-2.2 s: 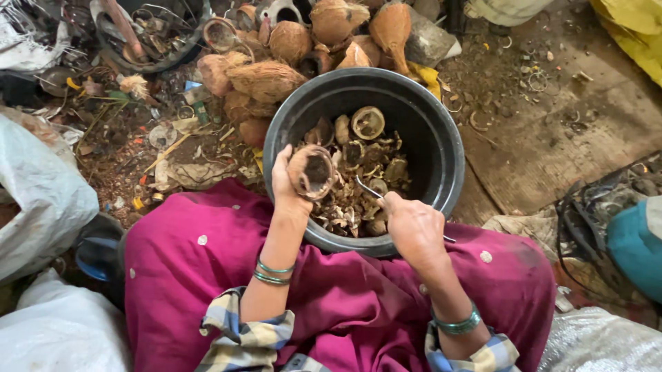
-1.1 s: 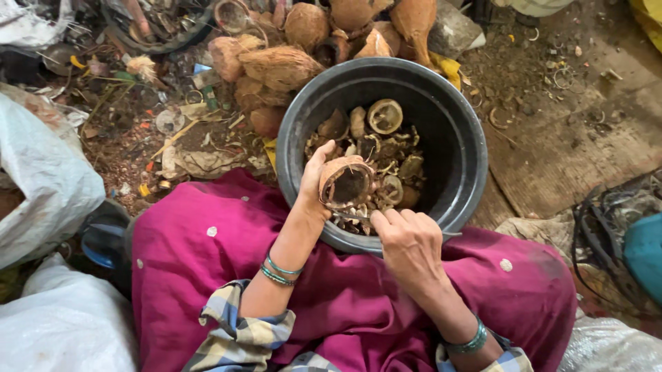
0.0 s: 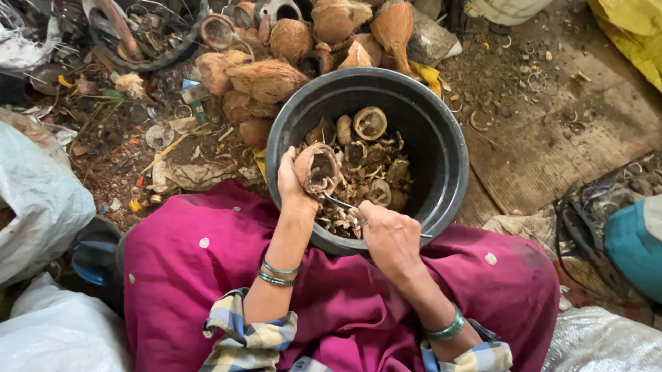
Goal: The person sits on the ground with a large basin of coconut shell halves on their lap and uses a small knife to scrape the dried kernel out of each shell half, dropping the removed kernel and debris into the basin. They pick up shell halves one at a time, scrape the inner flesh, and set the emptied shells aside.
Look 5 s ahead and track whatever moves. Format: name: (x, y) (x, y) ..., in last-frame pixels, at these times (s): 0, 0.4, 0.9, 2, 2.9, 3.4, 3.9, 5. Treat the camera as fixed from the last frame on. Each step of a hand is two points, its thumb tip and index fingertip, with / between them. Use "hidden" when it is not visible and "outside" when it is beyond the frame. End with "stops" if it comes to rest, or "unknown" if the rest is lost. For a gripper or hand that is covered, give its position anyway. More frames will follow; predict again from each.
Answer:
brown coconut shell half: (318, 170) (324, 179) (325, 178) (334, 194) (320, 185) (331, 195) (333, 192) (327, 190)
small metal scraping knife: (355, 210) (364, 220) (360, 221) (364, 226) (347, 218) (354, 223) stops
left hand: (291, 148)/(321, 146) (302, 148)/(332, 153) (301, 142)/(332, 154) (310, 149)/(346, 168) (287, 156)/(329, 156) (300, 155)/(342, 168) (289, 150)/(343, 164) (297, 152)/(342, 162)
right hand: (355, 212)/(362, 215) (365, 225)/(369, 222) (362, 226)/(358, 220) (379, 238)/(367, 225) (359, 228)/(355, 224) (365, 235)/(359, 227) (361, 233)/(355, 230) (369, 234)/(359, 223)

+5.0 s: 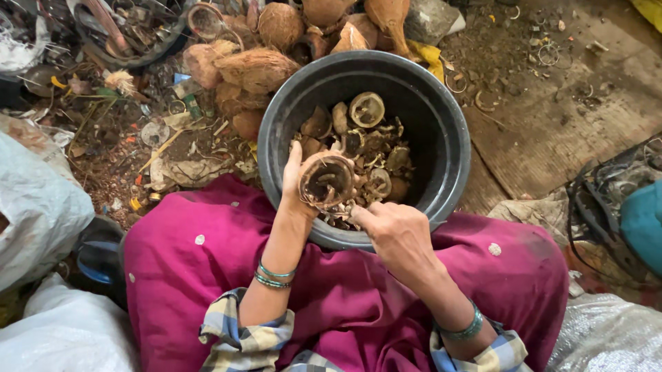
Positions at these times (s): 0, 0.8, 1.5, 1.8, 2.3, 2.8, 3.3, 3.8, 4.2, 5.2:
brown coconut shell half: (326, 181) (316, 165) (330, 170) (324, 174) (335, 189) (319, 171) (310, 164) (317, 176) (334, 191) (321, 180)
small metal scraping knife: (353, 213) (342, 200) (354, 200) (357, 211) (354, 217) (343, 207) (351, 187) (351, 214) (355, 215) (356, 211)
left hand: (294, 143)/(340, 152) (274, 145)/(320, 136) (304, 134)/(340, 146) (299, 135)/(334, 147) (311, 143)/(348, 163) (276, 140)/(321, 143) (266, 139)/(316, 138) (283, 139)/(328, 149) (298, 140)/(347, 168) (285, 143)/(330, 151)
right hand: (367, 226)/(358, 215) (353, 208)/(349, 208) (355, 204)/(365, 207) (363, 221)/(363, 213) (361, 235)/(352, 224) (358, 216)/(349, 213) (362, 197)/(358, 194) (366, 226)/(358, 220) (360, 237)/(354, 227) (367, 222)/(365, 218)

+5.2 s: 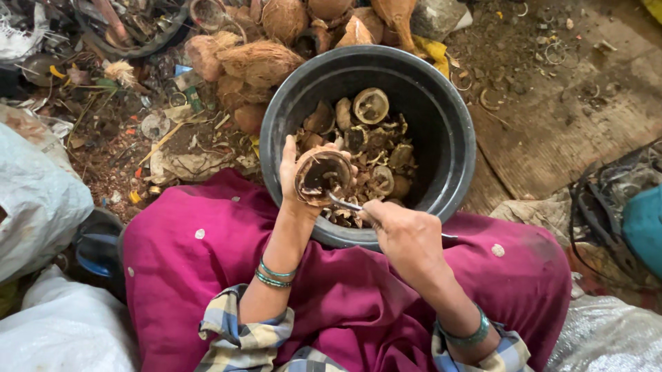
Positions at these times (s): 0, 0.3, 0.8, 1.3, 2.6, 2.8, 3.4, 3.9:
brown coconut shell half: (323, 177) (327, 182) (326, 178) (314, 160) (338, 191) (334, 185) (314, 166) (325, 165)
small metal scraping knife: (358, 209) (348, 219) (338, 214) (339, 197) (356, 213) (353, 211) (343, 200) (350, 205)
left hand: (287, 138)/(333, 147) (289, 137)/(339, 153) (277, 138)/(334, 150) (258, 137)/(314, 133) (304, 134)/(355, 169) (295, 132)/(349, 164) (267, 141)/(318, 134) (296, 131)/(332, 139)
right hand: (369, 220)/(367, 215) (362, 229)/(357, 225) (354, 226)/(347, 221) (344, 201)/(347, 202) (366, 232)/(355, 214) (357, 228)/(350, 213) (354, 204)/(350, 204) (361, 208)/(360, 203)

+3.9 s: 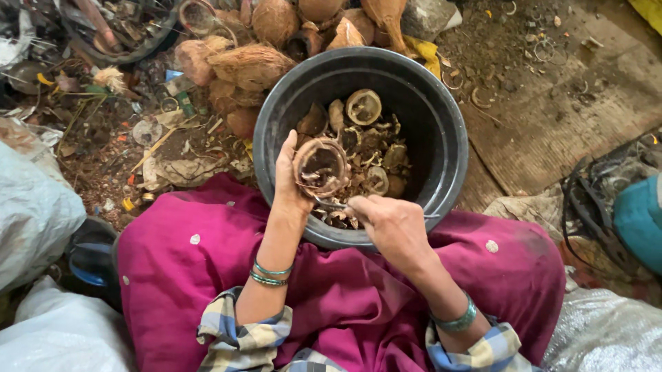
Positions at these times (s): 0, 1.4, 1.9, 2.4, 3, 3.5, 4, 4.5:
brown coconut shell half: (320, 167) (326, 166) (321, 178) (325, 175) (332, 181) (308, 165) (323, 170) (324, 177)
small metal scraping knife: (345, 207) (359, 193) (347, 208) (350, 211) (348, 214) (335, 206) (344, 210) (341, 215)
left hand: (289, 134)/(326, 141) (294, 133)/(328, 138) (278, 135)/(324, 143) (285, 142)/(330, 145) (284, 137)/(341, 156) (258, 143)/(306, 138) (289, 132)/(326, 141) (283, 135)/(327, 147)
right hand: (357, 210)/(356, 205) (367, 203)/(368, 198) (353, 217)/(355, 212) (360, 220)/(356, 207) (362, 223)/(353, 220) (350, 214)/(347, 213) (346, 216)/(356, 217) (344, 223)/(352, 221)

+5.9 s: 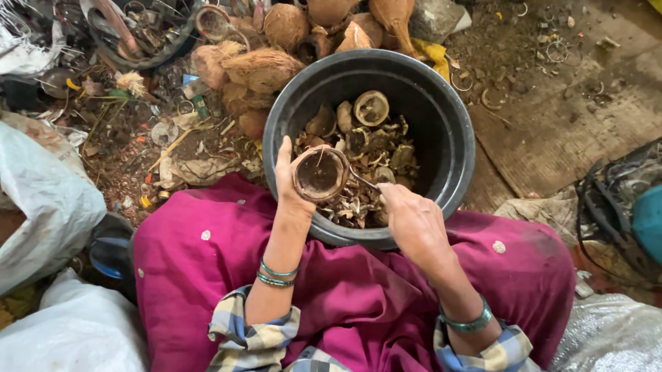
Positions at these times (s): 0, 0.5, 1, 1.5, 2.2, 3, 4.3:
brown coconut shell half: (320, 174) (326, 178) (332, 178) (325, 177) (333, 168) (338, 180) (323, 165)
small metal scraping knife: (375, 188) (353, 212) (351, 210) (349, 212) (350, 202) (372, 210) (366, 193)
left hand: (282, 137)/(321, 146) (289, 140)/(331, 151) (291, 140)/(333, 152) (274, 144)/(327, 152) (308, 136)/(335, 143) (310, 136)/(346, 159) (284, 136)/(318, 134)
right hand: (388, 199)/(384, 189) (365, 223)/(360, 214) (364, 221)/(358, 212) (362, 221)/(358, 220) (353, 206)/(359, 207) (384, 221)/(376, 215) (381, 205)/(374, 201)

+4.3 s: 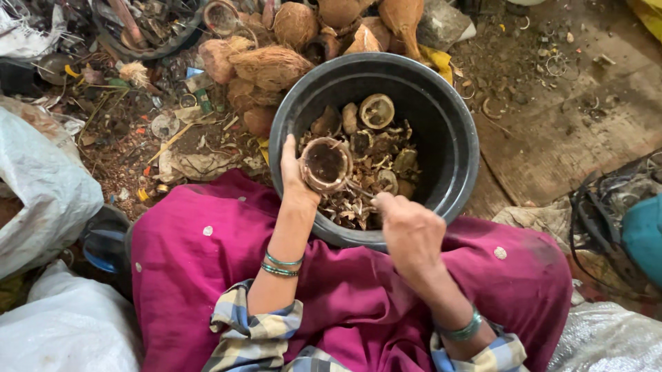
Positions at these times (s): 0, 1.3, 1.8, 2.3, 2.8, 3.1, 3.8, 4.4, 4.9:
brown coconut shell half: (325, 165) (355, 179) (348, 175) (344, 178) (364, 172) (358, 170) (330, 173) (338, 180) (346, 185)
small metal scraping knife: (369, 195) (353, 189) (408, 158) (388, 170) (391, 161) (383, 167) (361, 211) stops
left hand: (287, 135)/(321, 134) (351, 153)/(365, 162) (332, 147)/(350, 148) (306, 135)/(351, 137) (356, 170)/(361, 137) (338, 161)/(355, 140) (280, 146)/(322, 144) (285, 146)/(333, 151) (298, 142)/(350, 157)
right hand: (384, 208)/(377, 203) (348, 208)/(353, 192) (391, 179)/(384, 168) (382, 184)/(382, 168) (384, 178)/(383, 167) (373, 182)/(371, 172) (381, 225)/(367, 207) (389, 228)/(373, 214) (380, 230)/(369, 221)

